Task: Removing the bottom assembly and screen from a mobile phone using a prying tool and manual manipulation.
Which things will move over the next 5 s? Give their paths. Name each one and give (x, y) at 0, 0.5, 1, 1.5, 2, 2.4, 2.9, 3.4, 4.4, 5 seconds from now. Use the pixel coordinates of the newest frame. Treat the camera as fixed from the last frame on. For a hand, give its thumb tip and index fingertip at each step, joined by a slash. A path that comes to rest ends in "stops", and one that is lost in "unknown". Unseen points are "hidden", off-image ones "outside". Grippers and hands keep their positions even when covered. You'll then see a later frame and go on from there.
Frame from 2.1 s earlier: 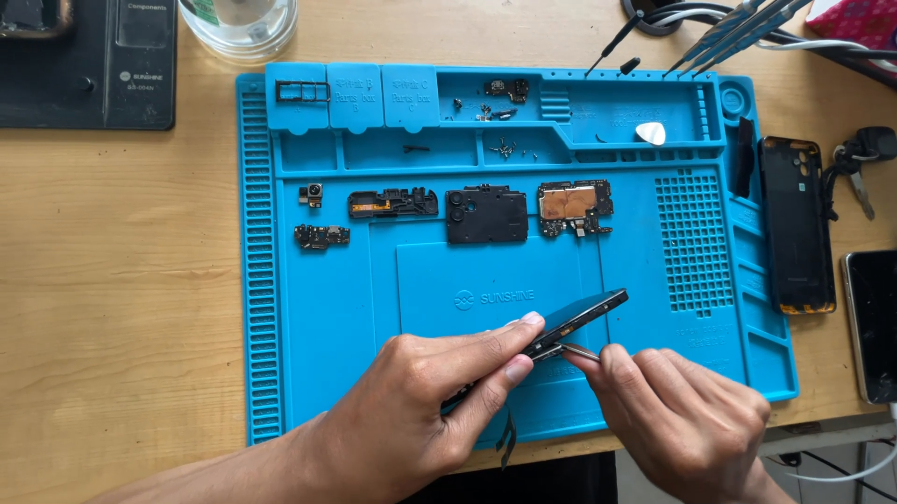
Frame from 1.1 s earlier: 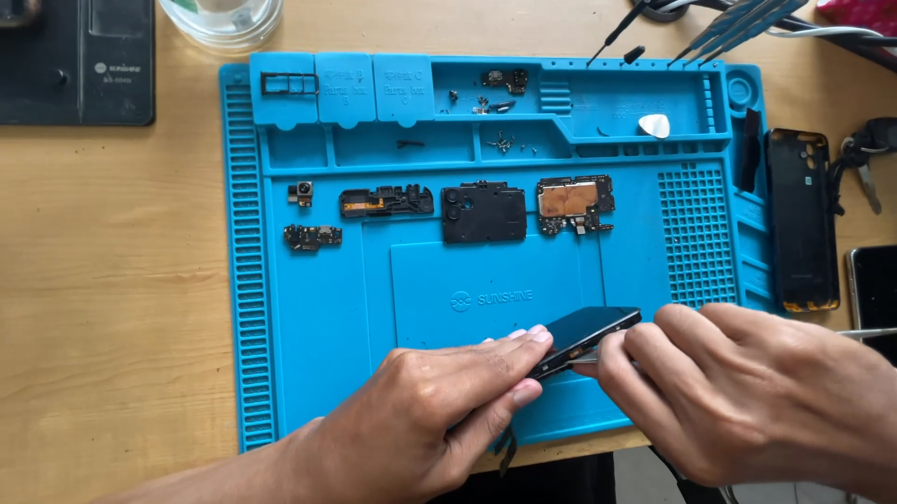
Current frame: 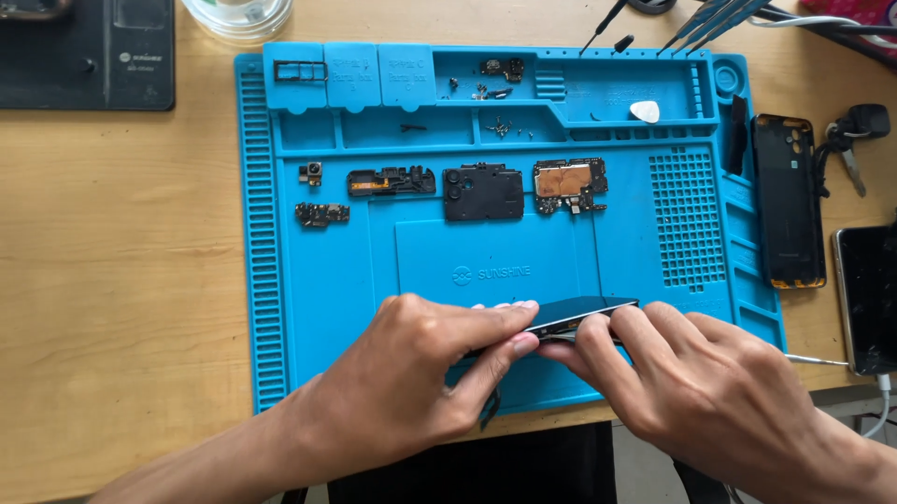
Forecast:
metal tweezers: (563, 336) (559, 334) (555, 333) (553, 334) (551, 333) (550, 331) (555, 333) (688, 302) (669, 298) (669, 298)
left hand: (530, 360)/(544, 313) (530, 347)/(544, 315) (530, 342)/(545, 316) (529, 343)/(540, 329) (527, 339)/(537, 339) (526, 336)/(534, 337) (526, 342)/(535, 343) (528, 338)/(540, 324) (531, 337)/(537, 319) (529, 336)/(540, 326)
right hand: (548, 356)/(616, 355) (536, 343)/(603, 342) (533, 338)/(611, 361) (533, 339)/(610, 368) (530, 335)/(611, 372) (535, 334)/(610, 373) (525, 331)/(608, 364) (660, 295)/(672, 287) (529, 356)/(566, 320) (509, 353)/(563, 329)

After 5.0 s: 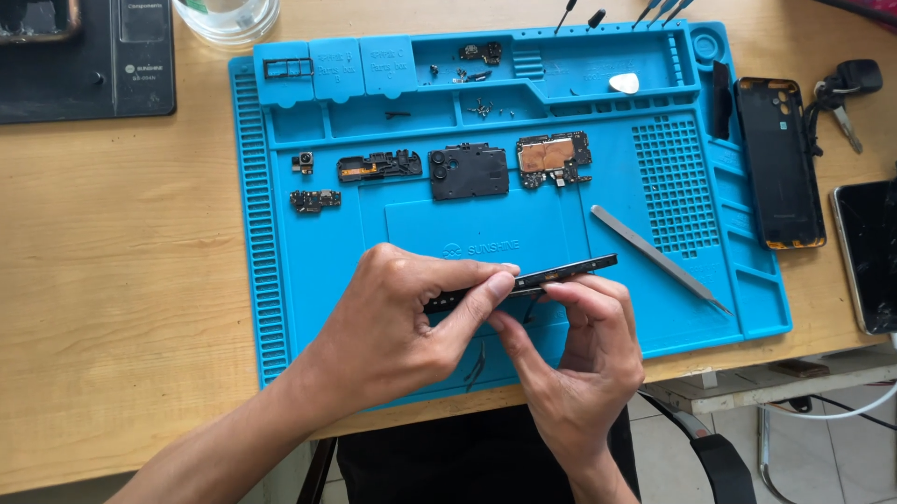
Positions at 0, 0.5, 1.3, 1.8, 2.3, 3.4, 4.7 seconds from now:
black Samsung phone with exposed battery and orange flex cable: (524, 281) (517, 278) (416, 214) (477, 263) (475, 274) (378, 130) (469, 96)
left hand: (508, 288)/(522, 281) (497, 292)/(526, 260) (428, 334)/(424, 130) (442, 343)/(462, 151) (450, 344)/(464, 168) (309, 124)/(399, 98) (462, 234)/(452, 164)
right hand: (499, 317)/(549, 288) (509, 305)/(542, 281) (456, 326)/(431, 76) (484, 330)/(468, 128) (504, 322)/(479, 153) (453, 224)/(419, 191) (513, 166)/(479, 118)

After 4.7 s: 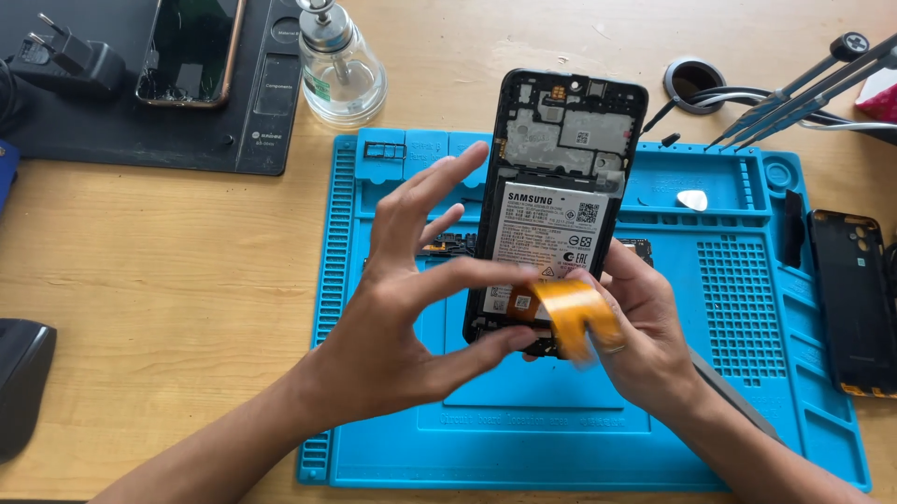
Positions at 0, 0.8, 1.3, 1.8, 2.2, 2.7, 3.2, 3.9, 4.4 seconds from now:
black Samsung phone with exposed battery and orange flex cable: (552, 214) (620, 218) (638, 212) (635, 211) (660, 196) (573, 263) (587, 285) (527, 299) (528, 302)
left hand: (531, 341)/(534, 283) (506, 341)/(516, 357) (513, 367)/(512, 368) (511, 373)/(511, 375) (485, 280)/(497, 226) (475, 292)/(486, 267) (480, 320)/(490, 291) (531, 387)/(504, 190) (540, 389)/(514, 204)
right hand: (583, 280)/(553, 225) (596, 286)/(594, 229) (599, 296)/(605, 230) (598, 296)/(602, 226) (589, 279)/(599, 217) (525, 333)/(524, 302) (525, 340)/(517, 294) (505, 401)/(493, 265) (512, 394)/(501, 252)

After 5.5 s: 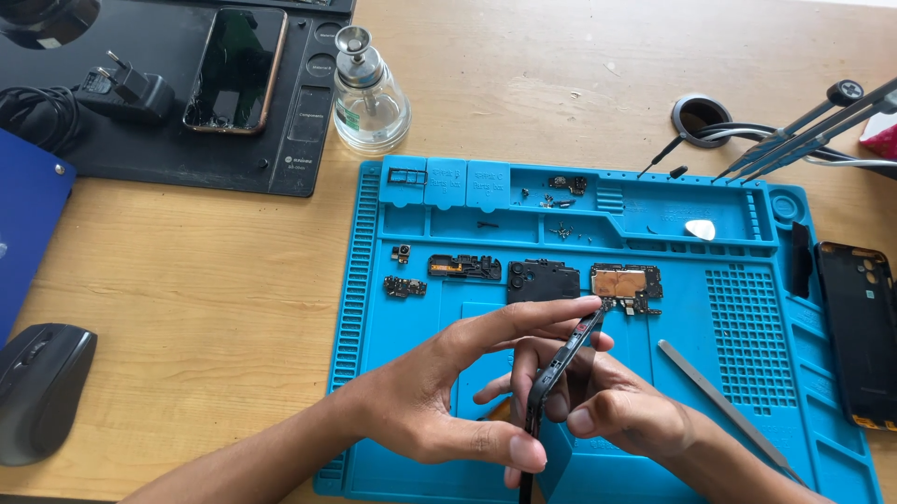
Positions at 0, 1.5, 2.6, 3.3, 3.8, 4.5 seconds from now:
black Samsung phone with exposed battery and orange flex cable: (549, 385) (525, 354) (578, 281) (571, 288) (484, 273) (505, 320)
thin metal prying pick: (699, 228) (699, 228) (699, 228) (699, 228) (699, 228) (677, 253)
left hand: (533, 452)/(589, 305) (548, 420)/(503, 265) (511, 357)/(520, 231) (520, 347)/(523, 226) (476, 279)/(511, 262) (498, 305)/(530, 259)
right hand: (566, 414)/(517, 395) (544, 421)/(503, 303) (614, 294)/(598, 239) (601, 305)/(596, 270) (754, 220)/(761, 207) (689, 261)/(681, 242)

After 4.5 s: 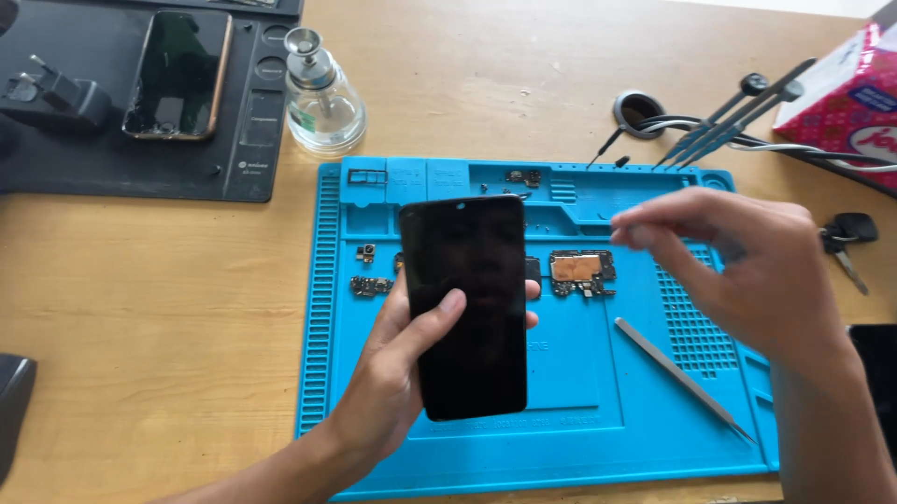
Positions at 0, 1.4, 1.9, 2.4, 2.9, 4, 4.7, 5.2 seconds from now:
black Samsung phone with exposed battery and orange flex cable: (468, 307) (389, 296) (389, 297) (390, 298) (460, 327) (473, 366) (473, 354) (447, 343)
thin metal prying pick: (621, 234) (524, 333) (520, 336) (507, 354) (533, 345) (563, 308) (576, 293) (546, 322)
left hand: (460, 291)/(489, 248) (410, 289)/(411, 256) (412, 291)/(415, 260) (445, 305)/(446, 307) (494, 342)/(463, 260) (420, 311)/(495, 314) (418, 291)/(522, 295) (359, 275)/(492, 280)
right hand: (631, 240)/(623, 224) (518, 341)/(528, 332) (513, 341)/(526, 341) (508, 361)/(504, 352) (525, 355)/(537, 339) (561, 315)/(565, 299) (570, 310)/(588, 272) (550, 330)/(562, 323)

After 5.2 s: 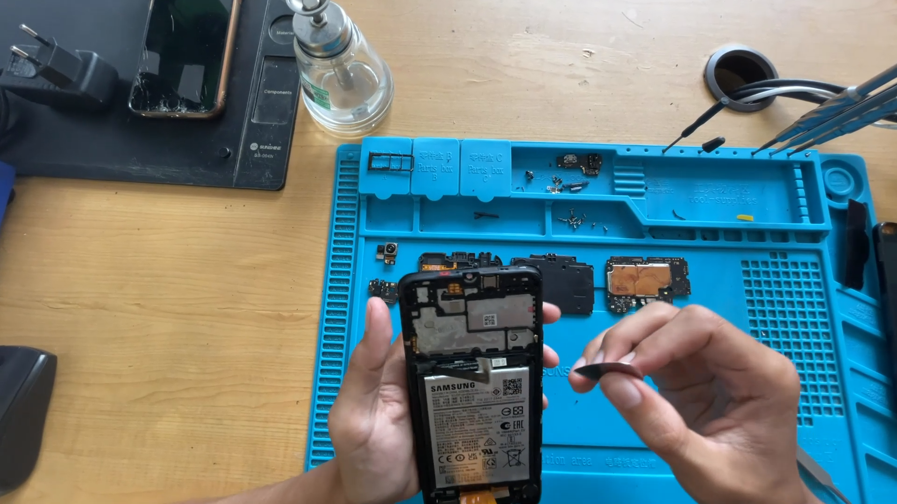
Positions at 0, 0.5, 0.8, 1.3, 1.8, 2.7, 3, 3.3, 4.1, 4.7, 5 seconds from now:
black Samsung phone with exposed battery and orange flex cable: (476, 389) (462, 378) (461, 374) (446, 356) (419, 332) (504, 258) (498, 268) (510, 272) (505, 316) (531, 385) (640, 434)
thin metal prying pick: (605, 370) (568, 394) (568, 403) (552, 393) hidden hidden hidden (707, 383) (673, 445) (648, 490) hidden
left hand: (372, 299)/(537, 306) (469, 385)/(512, 309) (516, 378)/(522, 321) (473, 354)/(490, 287) (423, 310)/(441, 248) (520, 395)/(507, 260) (483, 338)/(508, 273) (496, 344)/(513, 275) (489, 334)/(520, 260) (477, 370)/(489, 282) (472, 496)/(544, 298)
right hand: (610, 379)/(627, 373) (568, 403)/(588, 407) (569, 410)/(591, 421) (550, 403)/(573, 414) (578, 364)/(577, 363) (577, 356)/(537, 353) (622, 341)/(599, 341) (689, 396)/(688, 388) (653, 375)/(642, 383) outside/(599, 431) (717, 464)/(785, 466)

